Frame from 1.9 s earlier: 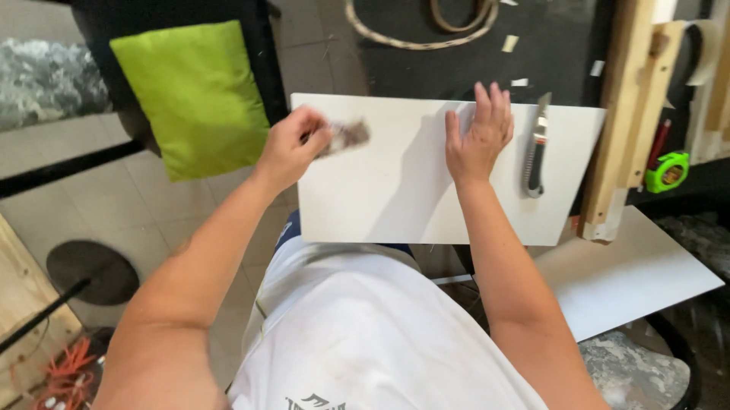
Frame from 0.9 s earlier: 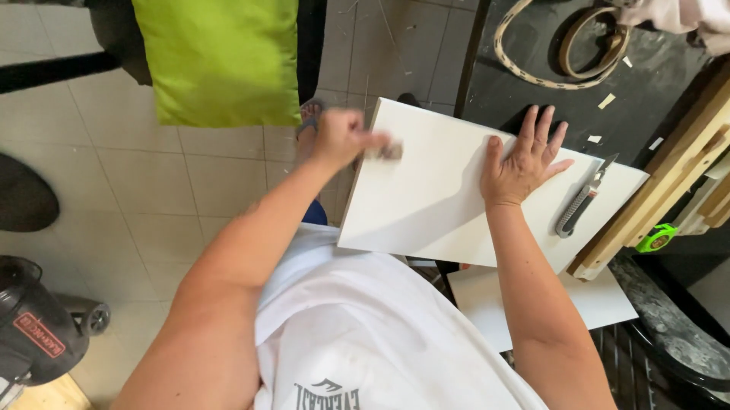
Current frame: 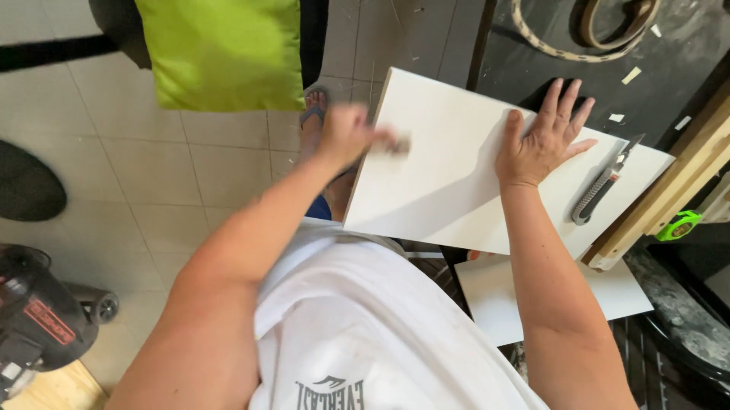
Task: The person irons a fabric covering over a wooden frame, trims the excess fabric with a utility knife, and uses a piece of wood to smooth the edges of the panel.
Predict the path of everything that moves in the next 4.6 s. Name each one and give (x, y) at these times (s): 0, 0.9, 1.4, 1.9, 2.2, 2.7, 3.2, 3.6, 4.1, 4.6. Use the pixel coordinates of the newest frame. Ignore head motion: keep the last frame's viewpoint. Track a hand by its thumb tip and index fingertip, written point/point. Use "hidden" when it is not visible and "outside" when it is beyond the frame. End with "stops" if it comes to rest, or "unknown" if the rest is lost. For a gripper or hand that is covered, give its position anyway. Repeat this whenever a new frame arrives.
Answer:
folded piece of sandpaper: (391, 145) (334, 242) (355, 227) (393, 134) (375, 183) (382, 159) (348, 165) (411, 53) (405, 40) (401, 53)
left hand: (396, 134)/(357, 130) (338, 235)/(303, 231) (362, 220)/(325, 213) (398, 132)/(355, 126) (386, 176)/(345, 170) (392, 149)/(351, 145) (348, 158)/(321, 162) (371, 68)/(403, 43) (369, 53)/(400, 45) (369, 50)/(398, 51)

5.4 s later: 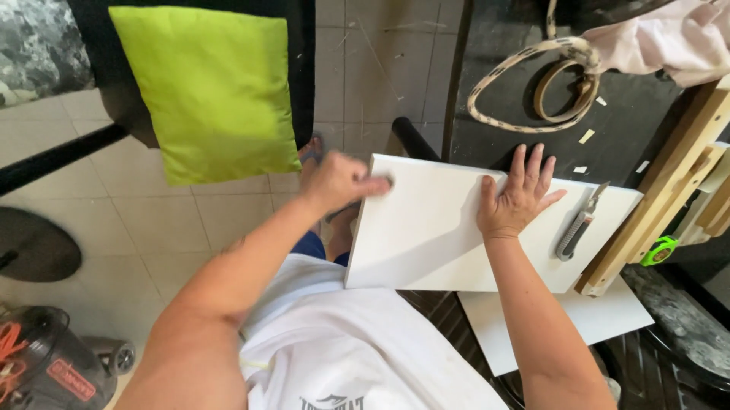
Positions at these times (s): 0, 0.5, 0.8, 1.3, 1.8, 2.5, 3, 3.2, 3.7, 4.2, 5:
white rectangular panel: (484, 228) (484, 228) (484, 228) (484, 228) (484, 228) (484, 228) (484, 228) (484, 228) (462, 226) (458, 229) (518, 300)
folded piece of sandpaper: (379, 182) (385, 173) (386, 175) (382, 194) (370, 220) (290, 261) (480, 196) (600, 108) (612, 120) stops
utility knife: (579, 223) (579, 223) (579, 223) (579, 223) (579, 223) (579, 223) (579, 223) (585, 225) (600, 228) (607, 223) (727, 383)
left hand: (386, 192)/(351, 194) (384, 170)/(346, 177) (385, 171)/(352, 182) (379, 194)/(350, 200) (367, 222)/(338, 229) (281, 259)/(269, 277) (383, 233)/(378, 227) (376, 210)/(359, 197) (371, 173)/(347, 175) (347, 171)/(343, 172) (260, 332)/(349, 334)
right hand: (481, 178)/(518, 146) (483, 181)/(518, 149) (482, 181)/(517, 148) (482, 179)/(517, 147) (485, 175)/(516, 148) (337, 311)/(328, 296) (493, 196)/(494, 195) (587, 148)/(613, 138) (598, 217)/(588, 213) (616, 214)/(599, 213) (682, 355)/(681, 353)

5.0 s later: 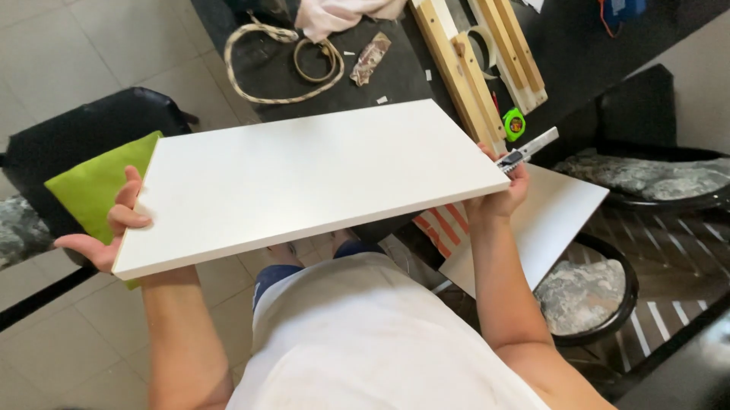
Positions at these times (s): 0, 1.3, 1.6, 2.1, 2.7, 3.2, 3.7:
white rectangular panel: (314, 180) (346, 175) (353, 179) (349, 168) stops
utility knife: (522, 154) (480, 175) (462, 160) (247, 234) (170, 173) (159, 166) (160, 171)
left hand: (66, 246)/(148, 235) (269, 242)/(259, 235) (286, 247)/(280, 246) (259, 226)/(255, 216) (185, 171)/(167, 188) (199, 171)/(179, 182) (204, 176)/(182, 187)
right hand: (510, 164)/(499, 162) (488, 162)/(484, 163) (464, 154)/(465, 153) (266, 245)/(256, 226) (307, 143)/(316, 111) stops

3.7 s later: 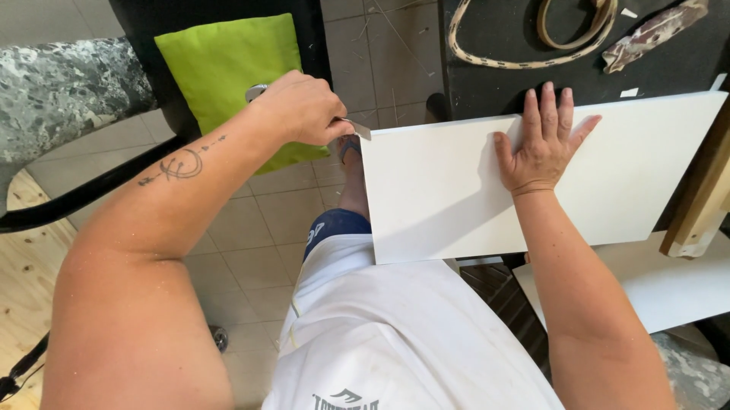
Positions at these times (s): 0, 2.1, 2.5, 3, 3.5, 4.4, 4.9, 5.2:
utility knife: (310, 112) (345, 281) (350, 208) (328, 143) (323, 144) (339, 208) (362, 264) (461, 168)
thin white strip of edge banding: hidden (363, 228) (280, 196) (289, 102) hidden hidden hidden hidden
left hand: (353, 128)/(322, 129) (371, 281)/(354, 278) (376, 212)/(350, 219) (347, 134)/(324, 154) (356, 142)/(330, 151) (369, 216)/(352, 215) (381, 263)/(368, 259) (468, 170)/(454, 173)

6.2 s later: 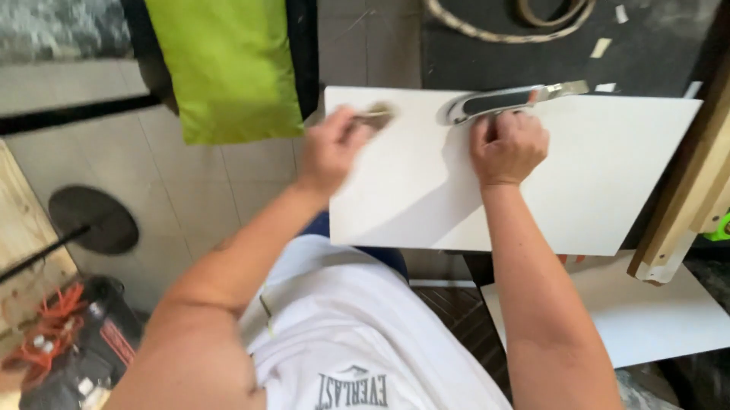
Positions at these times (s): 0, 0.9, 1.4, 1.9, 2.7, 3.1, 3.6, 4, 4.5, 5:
folded piece of sandpaper: (370, 118) (328, 114) (327, 103) (328, 200) (329, 188) (328, 206) (317, 271) (331, 192) (330, 202) (320, 174)
left hand: (380, 129)/(374, 127) (354, 108)/(324, 130) (349, 93)/(340, 119) (355, 184)/(326, 195) (354, 179)/(324, 187) (352, 195)/(322, 204) (341, 259)/(317, 261) (351, 190)/(323, 196) (337, 189)/(328, 204) (347, 165)/(322, 178)
right hand: (492, 116)/(500, 134) (505, 118)/(511, 142) (505, 118)/(511, 143) (501, 116)/(514, 138) (509, 109)/(516, 135) (509, 108)/(516, 132) (510, 108)/(516, 131) (512, 108)/(517, 128) (509, 107)/(517, 128) (506, 107)/(515, 128)

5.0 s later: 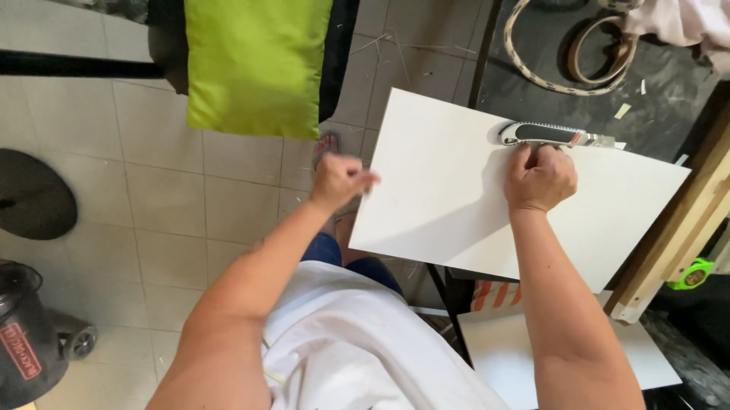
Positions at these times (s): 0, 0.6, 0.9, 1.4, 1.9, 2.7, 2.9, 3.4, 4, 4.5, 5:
folded piece of sandpaper: (365, 182) (387, 32) (398, 90) (431, 93) (441, 89) (396, 101) (392, 115) (392, 119) (401, 105) (376, 173) (344, 87)
left hand: (381, 179)/(347, 188) (399, 35)/(376, 42) (406, 102)/(399, 86) (426, 98)/(424, 94) (427, 99)/(424, 100) (398, 109)/(382, 106) (396, 120)/(377, 115) (402, 116)/(374, 114) (409, 110)/(373, 104) (377, 186)/(348, 179) (340, 103)/(342, 90)
right hand: (526, 148)/(532, 168) (521, 151)/(528, 170) (517, 154)/(525, 173) (516, 153)/(524, 170) (512, 155)/(522, 173) (523, 157)/(531, 177) (523, 156)/(531, 177) (527, 155)/(534, 176) (535, 154)/(536, 176) (533, 150)/(536, 172) (527, 152)/(533, 173)

